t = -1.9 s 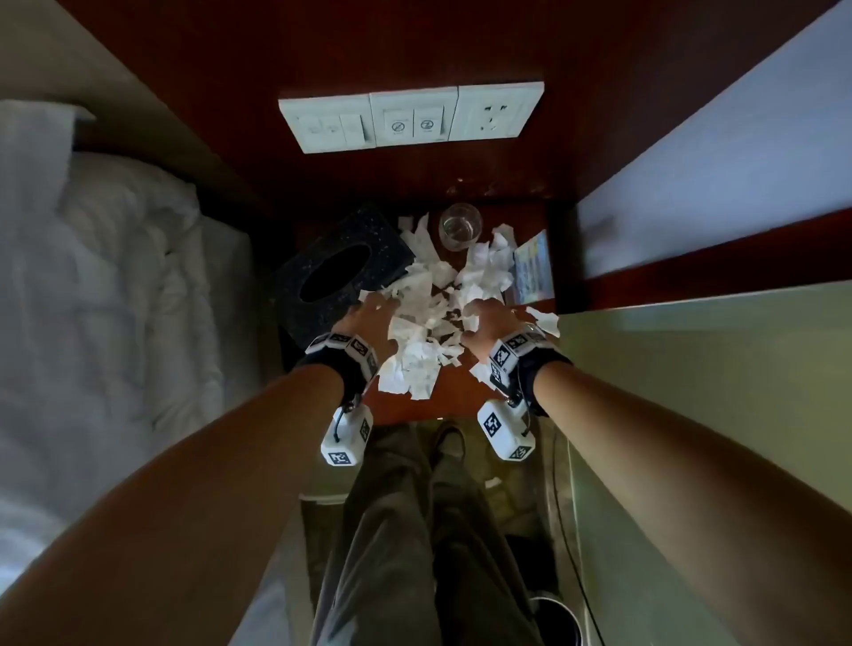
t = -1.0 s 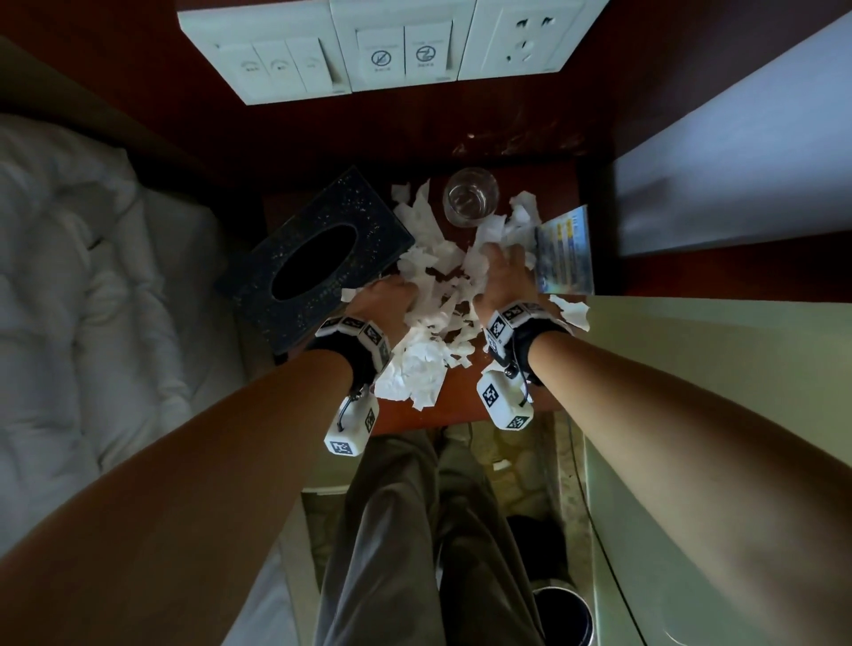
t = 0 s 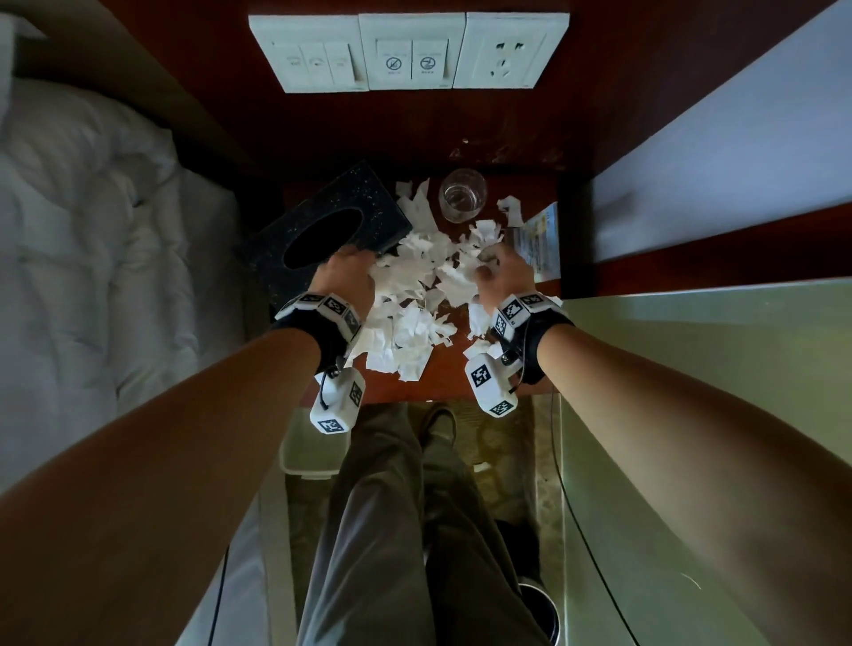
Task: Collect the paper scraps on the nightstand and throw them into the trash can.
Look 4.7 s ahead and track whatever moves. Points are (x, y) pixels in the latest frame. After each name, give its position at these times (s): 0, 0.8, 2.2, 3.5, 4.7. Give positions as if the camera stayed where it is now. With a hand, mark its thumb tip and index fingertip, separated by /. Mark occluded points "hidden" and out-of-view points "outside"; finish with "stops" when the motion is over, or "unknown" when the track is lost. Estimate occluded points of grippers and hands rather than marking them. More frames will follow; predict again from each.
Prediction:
bunch of white paper scraps: (469, 260) (479, 268) (457, 287) (499, 300) outside
left hand: (361, 273)/(370, 262) (410, 318)/(405, 281) (374, 301)/(387, 284) (426, 337)/(426, 285) outside
right hand: (478, 266)/(474, 261) (472, 322)/(475, 284) (470, 287)/(478, 270) (520, 340)/(521, 330) outside

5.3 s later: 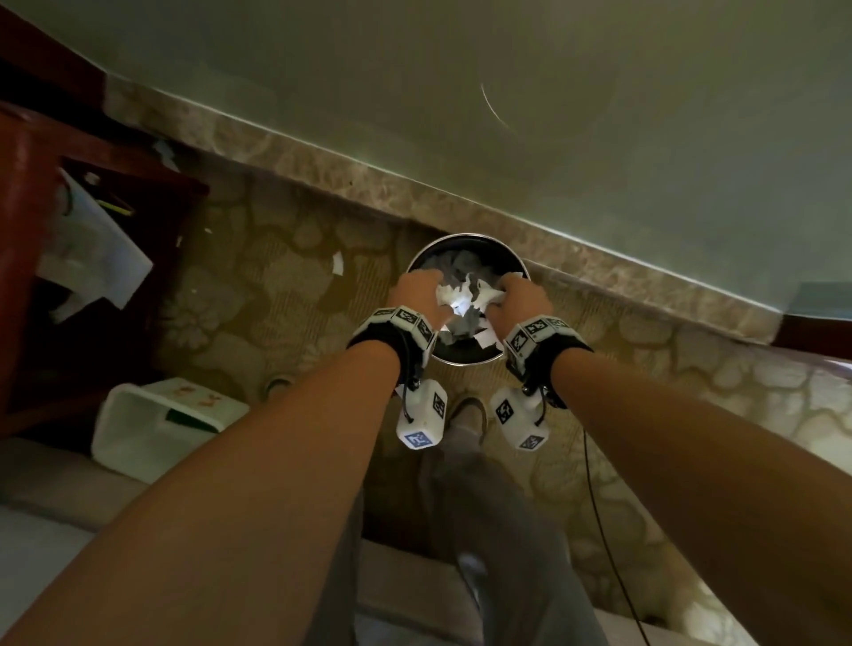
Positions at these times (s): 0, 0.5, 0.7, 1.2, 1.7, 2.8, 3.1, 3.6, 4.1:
left hand: (450, 308)/(436, 286) (461, 338)/(448, 293) (429, 316)/(425, 284) (114, 254)/(110, 194) outside outside outside outside outside
right hand: (497, 303)/(496, 294) (477, 318)/(484, 292) (460, 311)/(461, 293) (203, 209)/(202, 164) outside outside outside outside outside

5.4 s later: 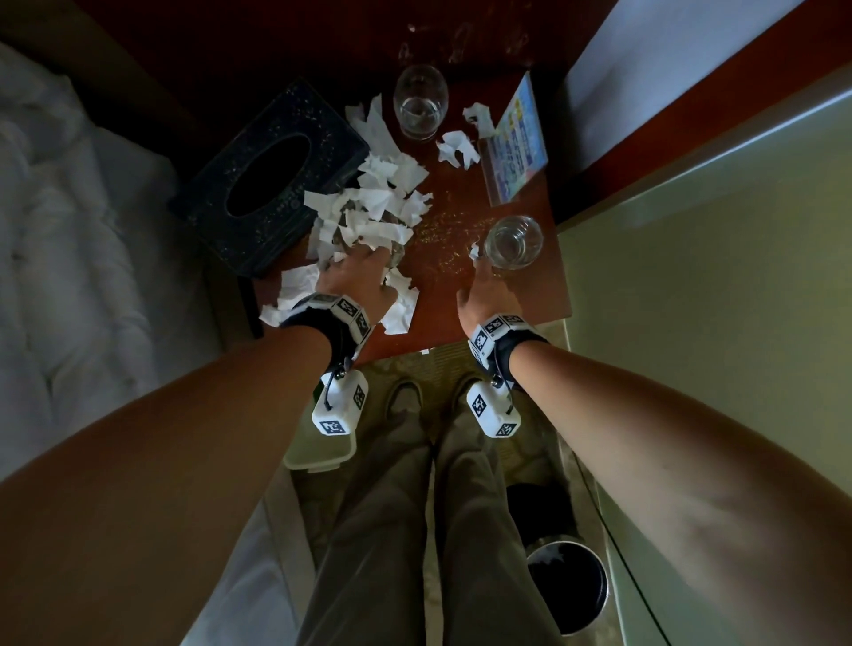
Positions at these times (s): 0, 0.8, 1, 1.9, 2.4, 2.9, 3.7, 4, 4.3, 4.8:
clump of torn white tissue: (304, 290) (311, 296) (310, 294) (355, 288) (361, 279) (350, 300) (400, 279) (455, 261) (513, 312) (616, 502)
left hand: (384, 287)/(383, 260) (389, 304)/(394, 289) (386, 297)/(390, 278) (338, 314)/(317, 283) (292, 294)/(290, 280) (337, 340)/(312, 295) (321, 282)/(322, 270) (373, 264)/(360, 267) (457, 288)/(443, 299) (587, 473)/(572, 470)
right hand: (463, 289)/(478, 260) (457, 285)/(463, 261) (445, 271)/(449, 265) (398, 304)/(399, 293) (395, 270)/(398, 249) (375, 286)/(367, 256) (402, 251)/(408, 239) (454, 275)/(459, 245) (516, 314)/(509, 301) (618, 508)/(609, 487)

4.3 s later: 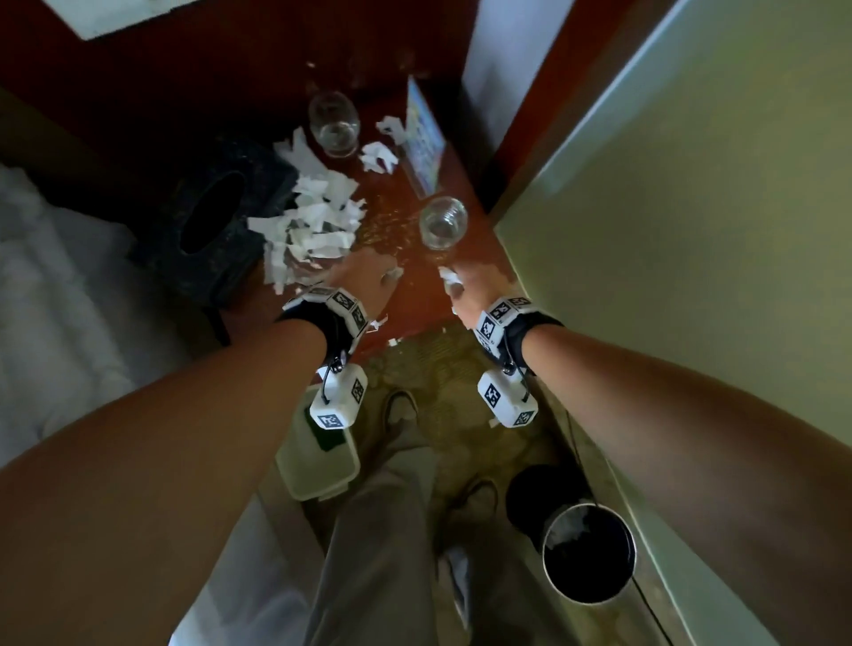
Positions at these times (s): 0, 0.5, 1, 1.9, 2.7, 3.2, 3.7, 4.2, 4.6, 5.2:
clump of torn white tissue: (450, 278) (590, 430) (654, 570) (605, 557) hidden hidden hidden hidden hidden hidden
small twisted paper scrap: (324, 293) (324, 293) (324, 293) (324, 293) (324, 293) (324, 293) (324, 293) (324, 293) (333, 287) (306, 292)
tiny white paper strip: (355, 276) (355, 276) (355, 276) (355, 276) (355, 276) (355, 276) (355, 276) (359, 274) (357, 272) (362, 256)
left hand: (394, 267)/(386, 281) (552, 406)/(539, 408) (641, 549)/(631, 536) (590, 569)/(605, 533) (592, 512)/(584, 470) (443, 410)/(433, 363) (338, 339)/(322, 314) (338, 290)/(296, 289) (344, 280)/(294, 287) (297, 298)/(296, 291)
right hand: (453, 280)/(447, 272) (592, 435)/(582, 420) (649, 573)/(640, 569) (594, 573)/(617, 558) (613, 540)/(617, 504) (490, 409)/(495, 367) (400, 325)/(397, 301) (370, 284)/(369, 273) (360, 278)/(365, 268) (367, 253)/(351, 261)

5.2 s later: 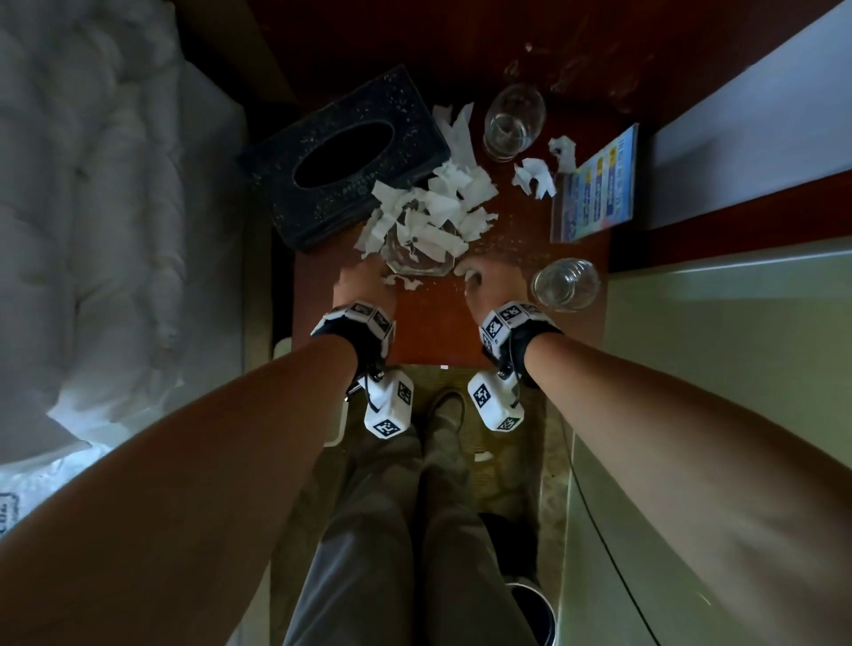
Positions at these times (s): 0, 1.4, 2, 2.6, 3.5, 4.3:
pile of white paper strips: (430, 213) (439, 204) (450, 202) (446, 199) (445, 192) (460, 212)
left hand: (381, 283)/(382, 273) (376, 254)/(363, 231) (390, 232)/(388, 220) (425, 238)/(419, 225) (392, 223)/(369, 216) (381, 262)/(377, 261)
right hand: (475, 276)/(453, 274) (463, 248)/(438, 237) (498, 245)/(490, 221) (471, 231)/(474, 210) (447, 206)/(466, 198) (477, 213)/(460, 213)

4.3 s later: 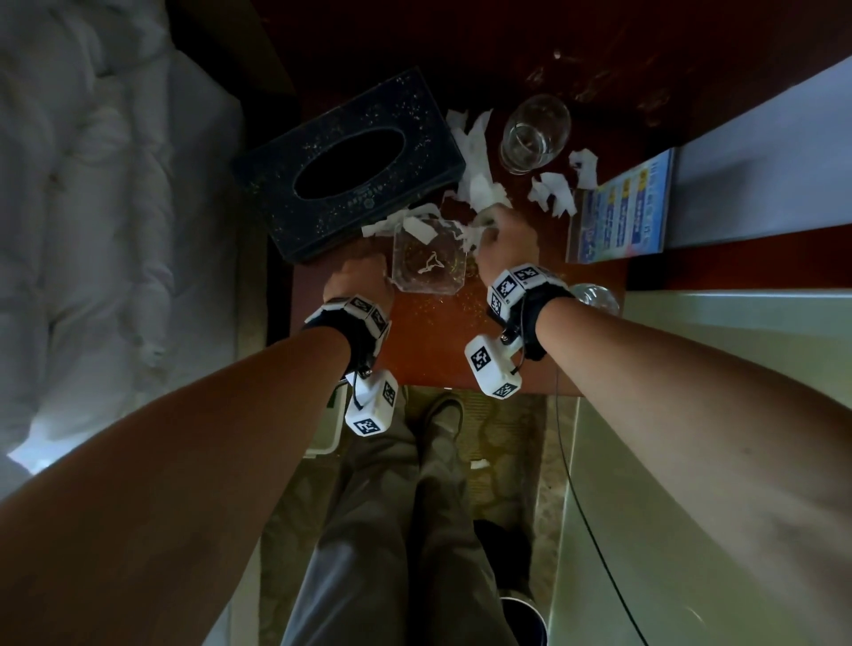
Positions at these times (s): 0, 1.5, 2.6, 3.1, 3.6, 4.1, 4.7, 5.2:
pile of white paper strips: (473, 229) (465, 237) hidden (458, 208) (451, 198) (479, 210) (490, 228) (495, 247)
left hand: (385, 277)/(381, 275) (394, 242)/(386, 233) (369, 278)/(369, 249) (355, 270)/(333, 262) (347, 275)/(336, 265) (392, 286)/(387, 259) (368, 269)/(365, 255) (388, 283)/(371, 262)
right hand: (492, 230)/(473, 230) (462, 245)/(458, 238) (476, 199)/(487, 196) (446, 211)/(448, 203) (457, 205)/(456, 195) (477, 216)/(462, 214) (486, 230)/(471, 230) (493, 245)/(481, 244)

